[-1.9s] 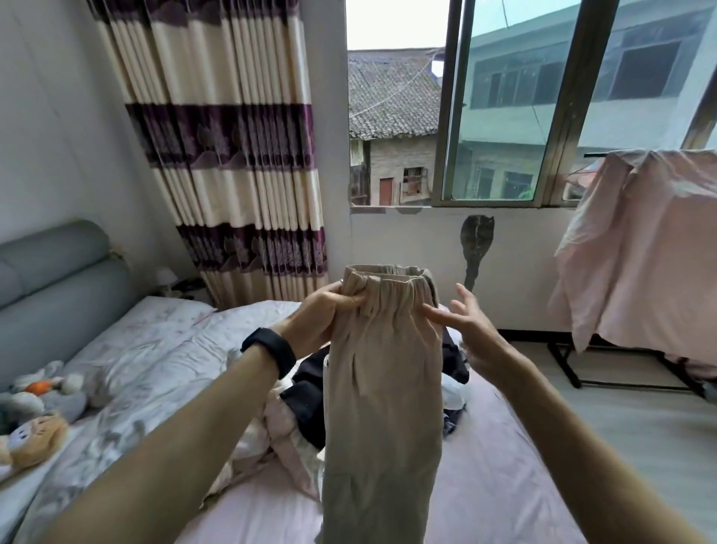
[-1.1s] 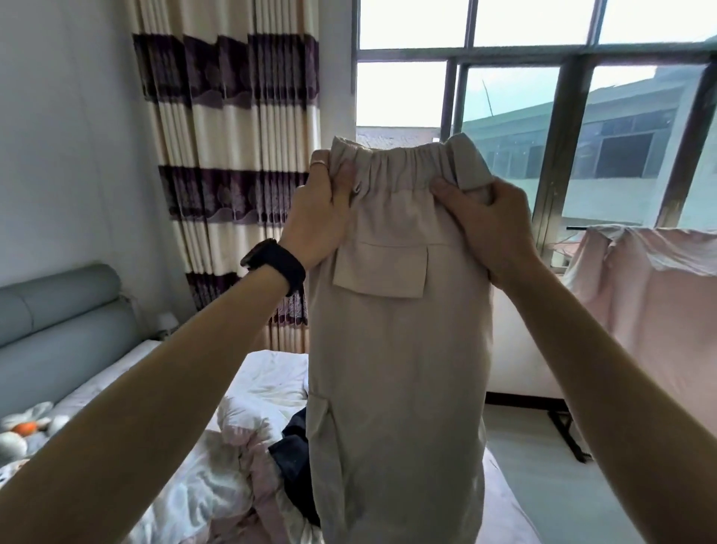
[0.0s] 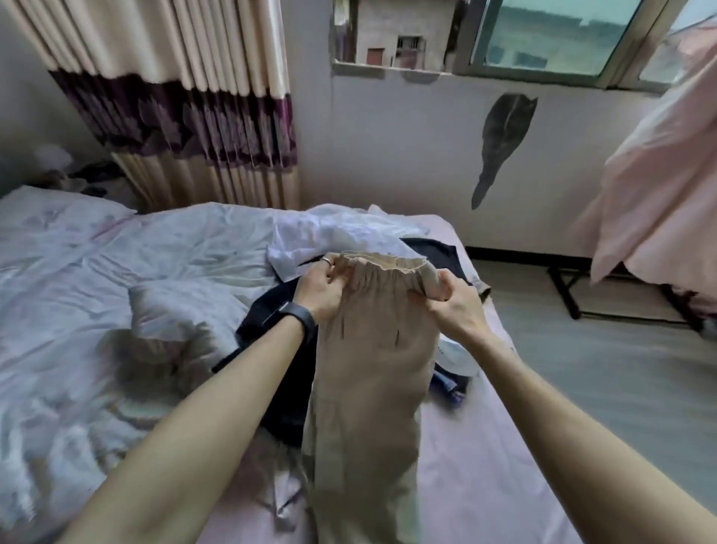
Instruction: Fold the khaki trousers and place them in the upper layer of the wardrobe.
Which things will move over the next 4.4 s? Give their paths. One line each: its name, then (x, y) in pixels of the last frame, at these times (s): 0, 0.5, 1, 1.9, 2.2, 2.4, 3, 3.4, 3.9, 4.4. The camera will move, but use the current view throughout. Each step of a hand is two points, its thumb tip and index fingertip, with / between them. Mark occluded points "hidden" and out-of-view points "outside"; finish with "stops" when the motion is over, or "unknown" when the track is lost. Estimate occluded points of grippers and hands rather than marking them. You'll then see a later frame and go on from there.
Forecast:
khaki cargo trousers: (367, 404) (366, 397) (366, 462) (369, 529) (374, 529) outside (371, 523) outside outside (370, 537)
left hand: (350, 271)/(349, 273) (353, 304)/(342, 277) outside outside outside outside outside outside outside (333, 542)/(318, 516)
right hand: (413, 295)/(424, 289) (392, 340)/(406, 304) outside outside outside outside outside outside outside outside/(416, 536)

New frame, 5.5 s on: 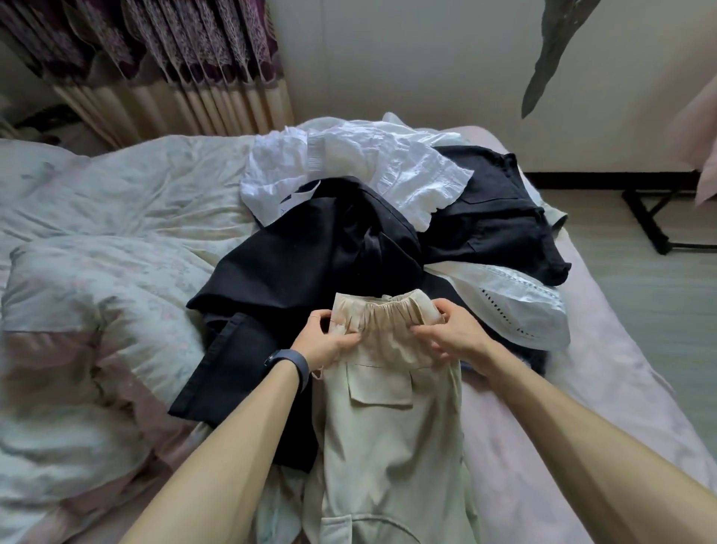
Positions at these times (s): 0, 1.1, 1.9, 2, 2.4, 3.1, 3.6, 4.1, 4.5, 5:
khaki cargo trousers: (392, 432) outside outside outside outside outside (432, 533) (434, 522) outside outside
left hand: (359, 337)/(339, 315) outside outside outside outside (362, 499)/(343, 473) (370, 428)/(369, 383) (356, 384)/(370, 349) outside/(381, 531) outside
right hand: (411, 331)/(418, 317) outside outside outside outside (487, 485)/(493, 474) (467, 430)/(441, 376) (470, 386)/(456, 368) outside/(530, 525) outside

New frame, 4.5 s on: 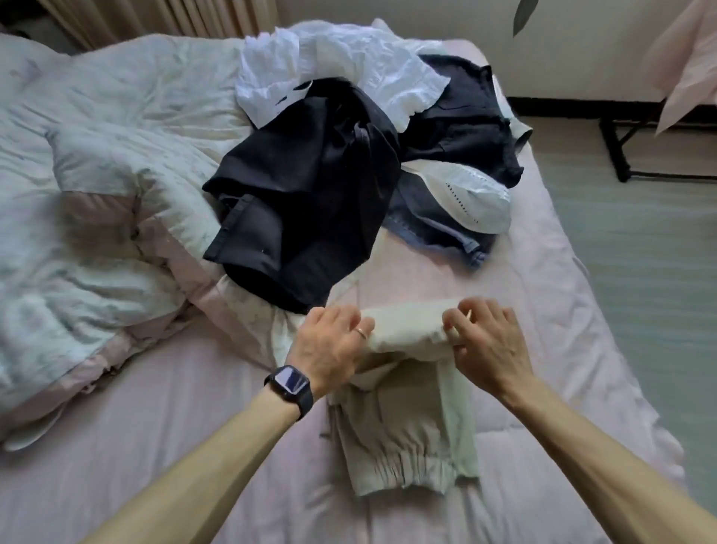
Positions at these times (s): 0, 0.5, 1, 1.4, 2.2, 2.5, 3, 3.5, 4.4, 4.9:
khaki cargo trousers: (406, 387) (408, 428) (403, 426) (396, 427) (397, 427) (388, 400) hidden hidden hidden hidden
left hand: (348, 341)/(359, 325) (359, 521)/(372, 499) (407, 445)/(394, 396) (383, 436)/(383, 401) (378, 436)/(371, 389) (360, 413)/(355, 361) unknown
right hand: (468, 330)/(455, 323) (473, 514)/(460, 496) (413, 429)/(417, 383) (406, 431)/(410, 397) (428, 452)/(422, 397) (421, 418)/(411, 363) unknown

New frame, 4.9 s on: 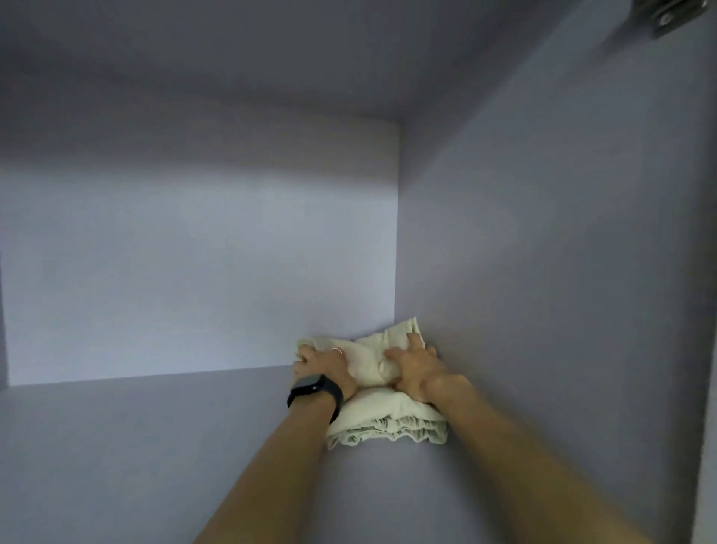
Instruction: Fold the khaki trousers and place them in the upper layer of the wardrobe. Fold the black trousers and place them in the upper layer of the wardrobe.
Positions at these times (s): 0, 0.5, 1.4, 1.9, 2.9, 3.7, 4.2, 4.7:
khaki cargo trousers: (375, 384) (365, 381) (341, 366) (319, 393) hidden hidden hidden hidden
left hand: (343, 374)/(336, 356) (365, 364)/(355, 349) (356, 373)/(344, 359) (462, 498)/(471, 441) unknown
right hand: (391, 383)/(386, 353) (379, 363)/(383, 345) (378, 378)/(389, 377) (533, 505)/(513, 436) unknown

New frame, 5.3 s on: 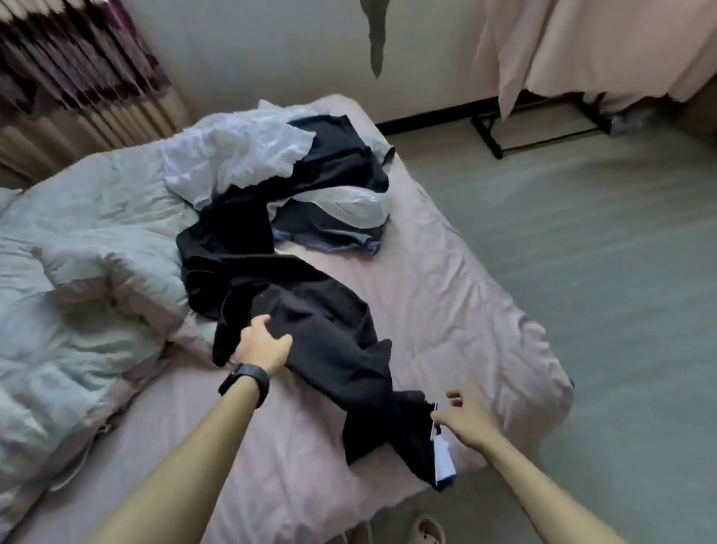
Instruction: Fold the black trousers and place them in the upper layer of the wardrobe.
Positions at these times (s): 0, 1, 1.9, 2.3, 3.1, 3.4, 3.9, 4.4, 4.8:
black trousers: (330, 348) (420, 368) outside hidden hidden hidden hidden hidden (248, 114)
left hand: (291, 337)/(268, 322) (391, 322)/(399, 315) unknown
right hand: (433, 421)/(445, 402) (421, 399)/(450, 347) unknown

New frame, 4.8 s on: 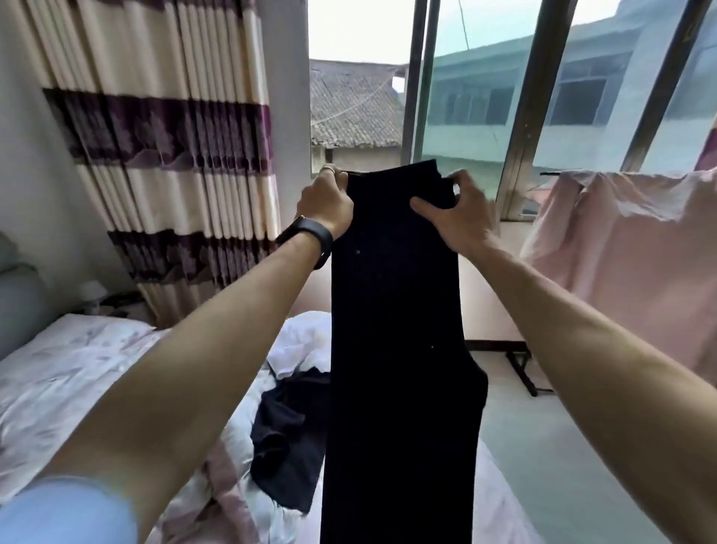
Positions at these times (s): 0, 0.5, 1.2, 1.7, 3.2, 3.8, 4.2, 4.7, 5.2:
black trousers: (401, 365) (371, 475) outside outside outside outside outside hidden hidden
left hand: (340, 172)/(337, 179) (345, 371)/(352, 370) outside outside (354, 523)/(327, 526) (314, 529)/(282, 518) outside unknown
right hand: (410, 194)/(438, 185) (395, 393)/(401, 380) outside outside (396, 519)/(415, 534) (358, 525)/(366, 495) outside/(150, 508) unknown

